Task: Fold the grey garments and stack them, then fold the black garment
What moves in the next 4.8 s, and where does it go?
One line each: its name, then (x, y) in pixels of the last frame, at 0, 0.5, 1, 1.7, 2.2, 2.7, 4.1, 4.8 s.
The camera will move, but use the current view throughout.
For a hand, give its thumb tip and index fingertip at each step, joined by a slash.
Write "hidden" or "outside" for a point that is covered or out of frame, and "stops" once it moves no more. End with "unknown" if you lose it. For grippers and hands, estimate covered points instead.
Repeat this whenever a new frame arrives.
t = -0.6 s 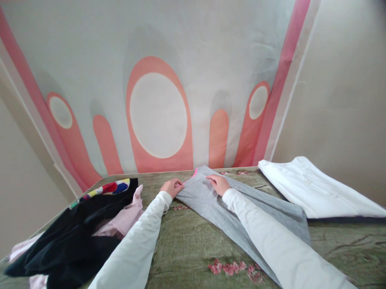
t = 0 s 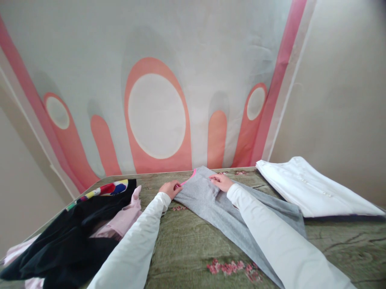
left hand: (181, 189)/(180, 188) (181, 185)/(180, 183) (181, 190)/(181, 187) (173, 200)/(172, 194) (172, 192)/(169, 196) (170, 191)/(167, 193) unknown
right hand: (212, 181)/(209, 178) (213, 183)/(209, 179) (213, 185)/(209, 182) (200, 177)/(200, 176) (201, 176)/(199, 173) (210, 179)/(207, 176) (197, 244)/(189, 224) (218, 221)/(214, 216)

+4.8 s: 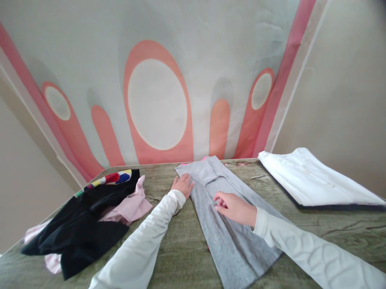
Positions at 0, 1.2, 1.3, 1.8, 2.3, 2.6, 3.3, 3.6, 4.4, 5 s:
grey T-shirt with pink collar: (228, 201) (229, 203) (229, 203) (228, 204) (228, 206) (227, 207) (215, 216) (214, 216) (213, 213) (212, 214)
left hand: (193, 183)/(191, 177) (202, 192)/(198, 180) (202, 192)/(198, 179) (209, 198)/(204, 183) (209, 197)/(204, 183) (207, 199)/(204, 182) (212, 208)/(211, 188) (213, 206)/(212, 188) (188, 166)/(192, 166) (191, 163)/(192, 165)
right hand: (217, 208)/(214, 203) (229, 229)/(221, 221) (231, 228)/(225, 222) (242, 257)/(227, 229) (267, 214)/(258, 207) (268, 227)/(257, 214) (244, 241)/(233, 233) (227, 170)/(228, 172) (221, 172)/(221, 170) (220, 172)/(222, 171)

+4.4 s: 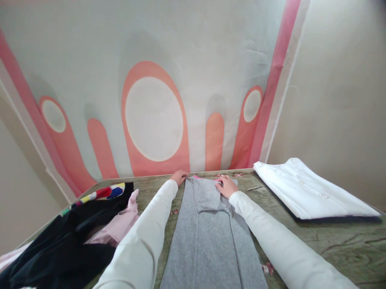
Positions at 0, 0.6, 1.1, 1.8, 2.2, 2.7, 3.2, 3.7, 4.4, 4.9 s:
left hand: (185, 178)/(188, 178) (188, 175)/(189, 177) (186, 177)/(188, 178) (187, 177)/(184, 173) (191, 179)/(186, 175) (198, 189)/(197, 179) (214, 216)/(215, 199) (214, 215)/(214, 201) (209, 187)/(207, 191) (181, 188)/(179, 186)
right hand: (218, 184)/(219, 182) (217, 184)/(219, 184) (220, 181)/(220, 177) (221, 182)/(220, 178) (221, 182)/(220, 177) (221, 183)/(220, 177) (235, 180)/(234, 176) (238, 180)/(234, 179) (229, 184)/(227, 183) (221, 184)/(218, 182)

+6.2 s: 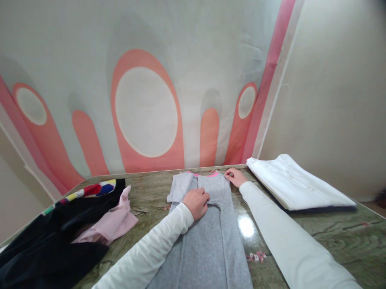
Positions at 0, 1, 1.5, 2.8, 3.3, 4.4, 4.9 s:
left hand: (207, 205)/(208, 201) (204, 200)/(205, 189) (202, 198)/(207, 189) (209, 204)/(212, 204) (205, 204)/(206, 207) (180, 191)/(175, 192) (190, 177)/(191, 179)
right hand: (227, 176)/(226, 176) (231, 175)/(231, 176) (229, 178)/(229, 178) (222, 198)/(219, 194) (230, 230)/(221, 209) (200, 214)/(198, 197) (199, 216)/(197, 197)

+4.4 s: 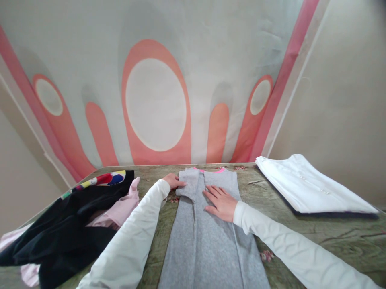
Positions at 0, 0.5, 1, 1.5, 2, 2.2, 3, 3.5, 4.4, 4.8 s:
left hand: (186, 185)/(182, 186) (197, 172)/(198, 174) (202, 171)/(205, 172) (186, 175)/(188, 171) (187, 174)/(190, 166) (188, 173)/(189, 165) (190, 169)/(189, 168) (189, 165)/(188, 167) (182, 170)/(182, 166) (181, 166)/(183, 162)
right hand: (206, 209)/(204, 192) (206, 210)/(204, 192) (207, 211)/(205, 199) (219, 175)/(222, 184) (221, 179)/(222, 170) (222, 178)/(222, 169) (221, 177)/(222, 171) (223, 178)/(222, 171) (228, 176)/(231, 173) (229, 176)/(229, 172)

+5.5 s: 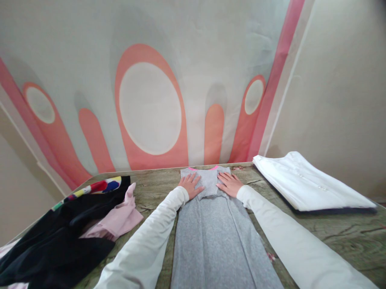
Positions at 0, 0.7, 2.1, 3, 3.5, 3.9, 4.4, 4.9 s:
left hand: (203, 189)/(201, 177) (195, 181)/(190, 172) (214, 189)/(211, 189) (208, 188)/(212, 183) (195, 186)/(194, 177) (198, 190)/(199, 181) (213, 202)/(215, 189) unknown
right hand: (218, 185)/(217, 176) (217, 185)/(216, 176) (219, 206)/(216, 194) (217, 172)/(221, 176) (214, 172)/(217, 174) (221, 179)/(220, 175) (234, 255)/(221, 226) (247, 226)/(235, 212)

